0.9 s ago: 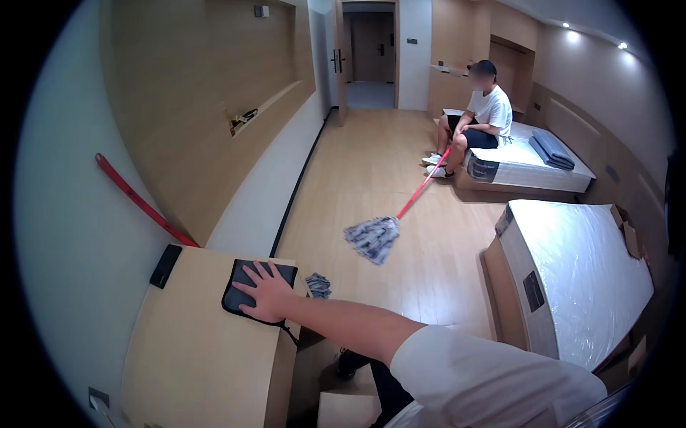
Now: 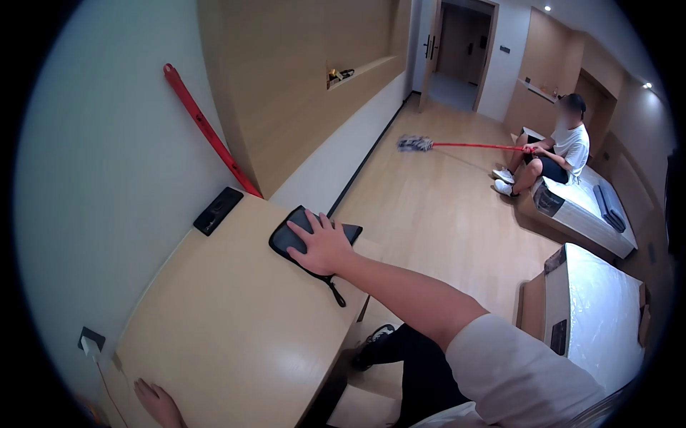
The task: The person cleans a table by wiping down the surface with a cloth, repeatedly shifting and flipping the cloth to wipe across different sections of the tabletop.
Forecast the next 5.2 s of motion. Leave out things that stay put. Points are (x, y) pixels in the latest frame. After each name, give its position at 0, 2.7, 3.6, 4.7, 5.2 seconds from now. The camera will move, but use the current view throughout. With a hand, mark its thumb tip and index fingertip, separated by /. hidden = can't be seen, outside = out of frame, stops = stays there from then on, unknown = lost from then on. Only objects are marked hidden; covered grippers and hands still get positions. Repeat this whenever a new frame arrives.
dark gray cloth with black trim: (312, 244) hidden (286, 223) (349, 250) (348, 251)

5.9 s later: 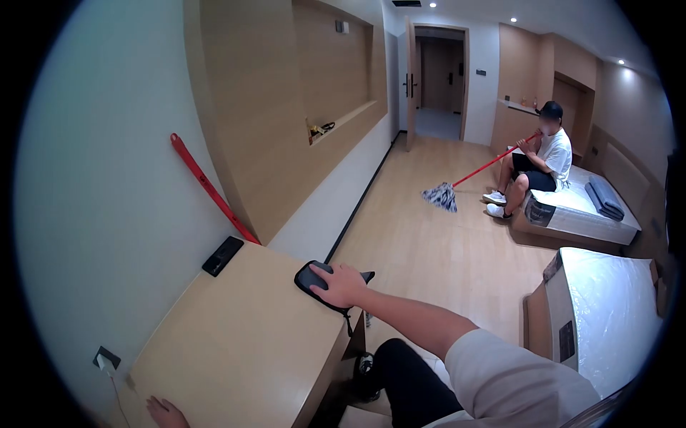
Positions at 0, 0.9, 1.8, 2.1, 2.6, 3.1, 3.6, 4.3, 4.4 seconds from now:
dark gray cloth with black trim: (332, 286) (322, 283) (287, 302) (306, 306) (249, 270) (282, 342) (219, 306) (318, 289) (324, 281)
right hand: (313, 287)/(314, 266) (301, 295)/(300, 269) (274, 322)/(266, 296) (295, 324)/(283, 297) (233, 281)/(233, 260) (281, 361)/(261, 340) (206, 320)/(201, 299) (297, 301)/(291, 279) (300, 289)/(299, 266)

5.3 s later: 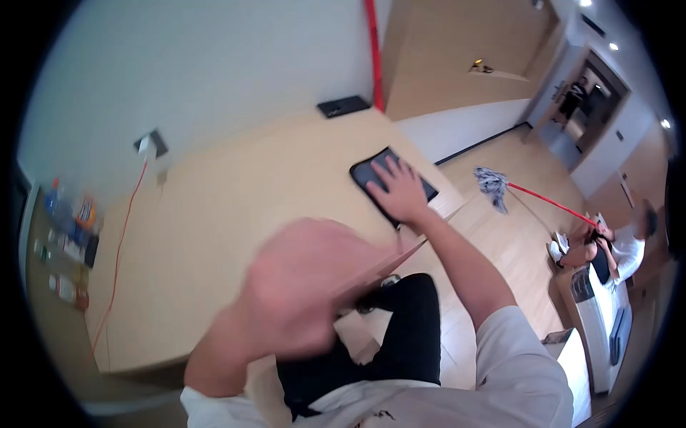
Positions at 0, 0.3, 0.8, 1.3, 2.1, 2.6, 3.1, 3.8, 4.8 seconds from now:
dark gray cloth with black trim: (392, 186) (395, 179) (225, 230) (405, 155) (312, 164) (376, 131) (423, 180) (433, 195) hidden
left hand: (346, 288)/(380, 254) (194, 200)/(186, 184) (176, 200)/(176, 189) (191, 209)/(183, 193) (183, 206)/(178, 196) (184, 207)/(178, 196) (183, 206)/(178, 194) (183, 209)/(175, 195) (191, 210)/(180, 199)
right hand: (369, 186)/(376, 162) (371, 174)/(381, 154) (205, 245)/(204, 216) (382, 143)/(394, 130) (287, 169)/(293, 147) (354, 125)/(365, 112) (402, 177)/(412, 157) (413, 193)/(419, 171) unknown

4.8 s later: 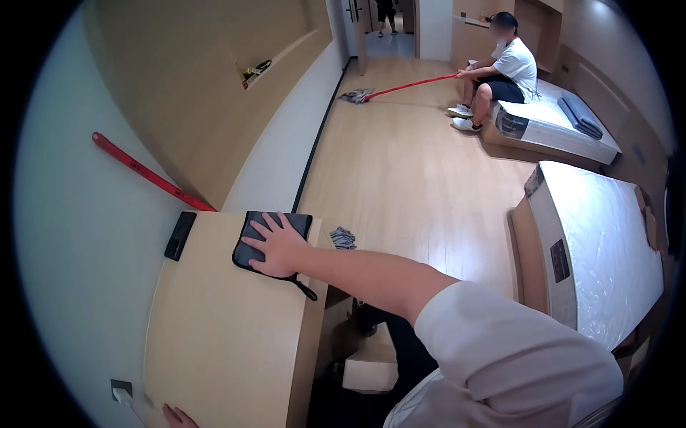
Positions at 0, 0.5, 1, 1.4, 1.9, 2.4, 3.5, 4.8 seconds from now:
dark gray cloth with black trim: hidden hidden (271, 243) (270, 243) (269, 247) (218, 255) (287, 267) (229, 237)

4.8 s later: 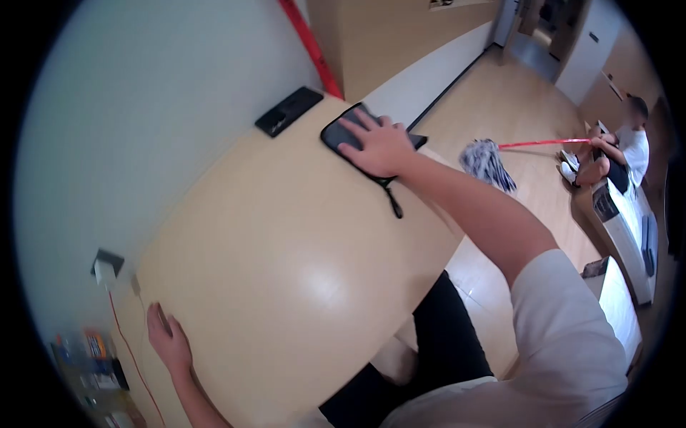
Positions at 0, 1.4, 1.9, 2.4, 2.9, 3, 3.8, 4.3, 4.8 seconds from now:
dark gray cloth with black trim: (369, 143) (431, 179) (432, 177) (433, 176) (440, 188) (445, 192) (340, 121) (425, 175) (407, 168)
right hand: (343, 148)/(346, 121) (410, 186)/(410, 154) unknown

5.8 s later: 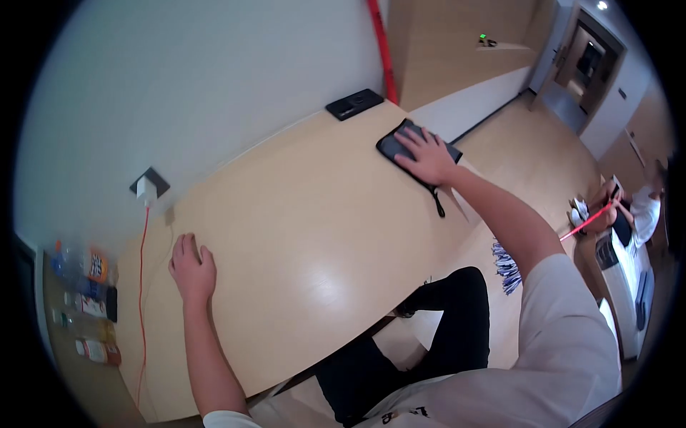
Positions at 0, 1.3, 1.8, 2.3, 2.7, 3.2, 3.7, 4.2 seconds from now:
dark gray cloth with black trim: (417, 154) (388, 128) (316, 261) (343, 278) (359, 310) (359, 272) (365, 273) (446, 172)
left hand: (201, 249)/(190, 236) (202, 250)/(189, 236) (202, 251)/(190, 239) (319, 341)/(303, 310) (317, 359)/(318, 350) (317, 223)/(307, 198) (278, 263)/(261, 242) (187, 283)/(171, 271)
right hand: (397, 160)/(399, 134) (363, 129)/(378, 108) (296, 298)/(278, 259) (374, 327)/(357, 311) (399, 323)/(391, 316) (400, 255)/(403, 244) (379, 274)/(380, 244) (423, 177)/(426, 151)

